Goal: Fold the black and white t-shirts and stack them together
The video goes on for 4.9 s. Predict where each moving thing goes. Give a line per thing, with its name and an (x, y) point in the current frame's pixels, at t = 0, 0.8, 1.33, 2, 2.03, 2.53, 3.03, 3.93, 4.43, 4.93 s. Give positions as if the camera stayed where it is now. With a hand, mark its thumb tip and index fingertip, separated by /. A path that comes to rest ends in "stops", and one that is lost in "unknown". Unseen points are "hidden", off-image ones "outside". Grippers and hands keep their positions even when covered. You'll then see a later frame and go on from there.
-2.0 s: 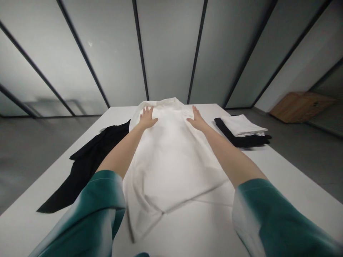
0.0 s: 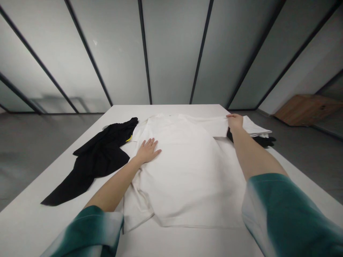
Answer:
white t-shirt: (180, 157) (178, 157) (178, 162) (181, 164) (181, 165) (179, 170) (181, 173) (182, 171) (180, 166) (178, 165)
left hand: (160, 150)/(157, 142) (160, 150)/(157, 142) (160, 156)/(157, 147) (168, 144)/(165, 137) (168, 144)/(164, 137) (166, 149)/(158, 148) (181, 135)/(186, 134) (184, 143)/(181, 137) (169, 145)/(163, 139) (156, 133)/(155, 130)

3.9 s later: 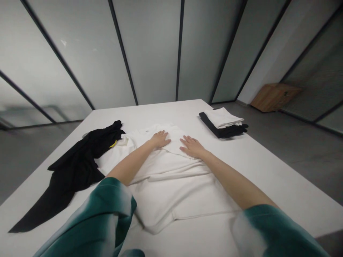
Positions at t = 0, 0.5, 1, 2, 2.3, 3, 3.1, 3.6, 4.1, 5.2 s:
white t-shirt: (170, 168) (168, 164) (166, 162) stops
left hand: (170, 141)/(167, 134) (155, 145)/(149, 139) (141, 135)/(140, 131) (114, 127)/(113, 127) (113, 139)/(106, 138) (98, 116)/(96, 116) (105, 110)/(102, 111) (142, 129)/(141, 128) (143, 143)/(139, 137) (144, 131)/(138, 128)
right hand: (180, 148)/(180, 140) (182, 140)/(183, 133) (185, 141)/(187, 135) stops

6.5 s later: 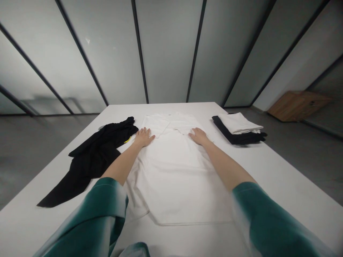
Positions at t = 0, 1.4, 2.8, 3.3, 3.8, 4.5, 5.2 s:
white t-shirt: (174, 153) (174, 148) (176, 157) (175, 154) (174, 136) stops
left hand: (153, 135)/(148, 129) (156, 143)/(151, 136) (116, 175)/(120, 165) (83, 116)/(96, 125) (141, 135)/(136, 130) (133, 145)/(129, 148) (127, 145)/(125, 142)
right hand: (190, 133)/(192, 129) (189, 142)/(193, 134) (240, 171)/(233, 167) (274, 113)/(267, 119) (201, 127)/(203, 126) (217, 141)/(218, 142) (223, 143)/(222, 140)

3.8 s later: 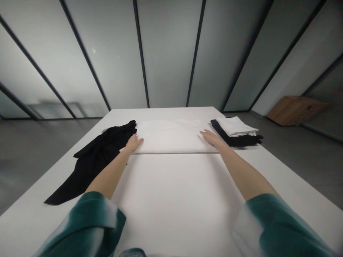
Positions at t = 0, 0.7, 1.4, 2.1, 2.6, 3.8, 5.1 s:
white t-shirt: (174, 139) (175, 139) (175, 138) (175, 141) (173, 142) (180, 155) (178, 147)
left hand: (143, 138)/(138, 134) (135, 148)/(131, 151) (129, 148)/(128, 145) (130, 150)/(130, 150) (140, 161)/(144, 155) (167, 150)/(165, 142) (154, 124)/(152, 122)
right hand: (200, 131)/(202, 129) (215, 144)/(217, 145) (221, 146)/(221, 143) (221, 148)/(219, 147) (201, 160)/(196, 155) (195, 148)/(199, 142) (210, 129)/(214, 129)

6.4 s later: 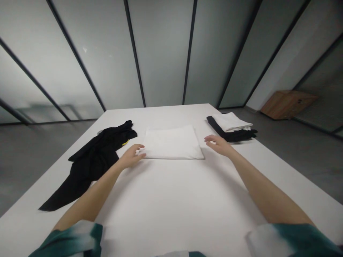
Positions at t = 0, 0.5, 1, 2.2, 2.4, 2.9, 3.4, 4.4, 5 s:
left hand: (145, 154)/(145, 149) (146, 145)/(151, 141) (162, 154)/(158, 146) (159, 157)/(160, 156) (153, 157)/(158, 154) (145, 144)/(149, 143) (149, 139)/(149, 136) (153, 145)/(153, 142) (153, 146)/(154, 143)
right hand: (206, 144)/(203, 141) (185, 153)/(187, 150) (181, 158)/(180, 149) (176, 157)/(172, 153) (186, 154)/(179, 150) (194, 141)/(191, 140) (183, 133)/(184, 129) (188, 142)/(186, 140) (187, 142)/(185, 141)

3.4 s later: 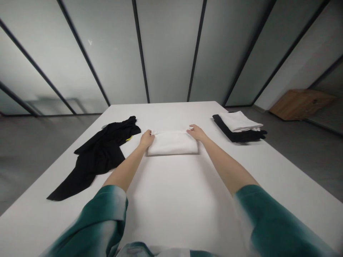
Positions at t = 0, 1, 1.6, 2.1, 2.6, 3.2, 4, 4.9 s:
white t-shirt: (173, 143) (173, 144) (172, 144) (171, 144) (171, 144) (170, 147) (264, 110) (250, 119)
left hand: (152, 136)/(153, 133) (156, 143)/(156, 139) (156, 144)/(157, 140) (151, 141)/(151, 139) stops
right hand: (187, 131)/(188, 127) (191, 140)/(189, 138) (191, 141)/(189, 140) (188, 141)/(192, 140) (184, 144)/(185, 137) (181, 147)/(179, 144) (274, 91)/(285, 93) unknown

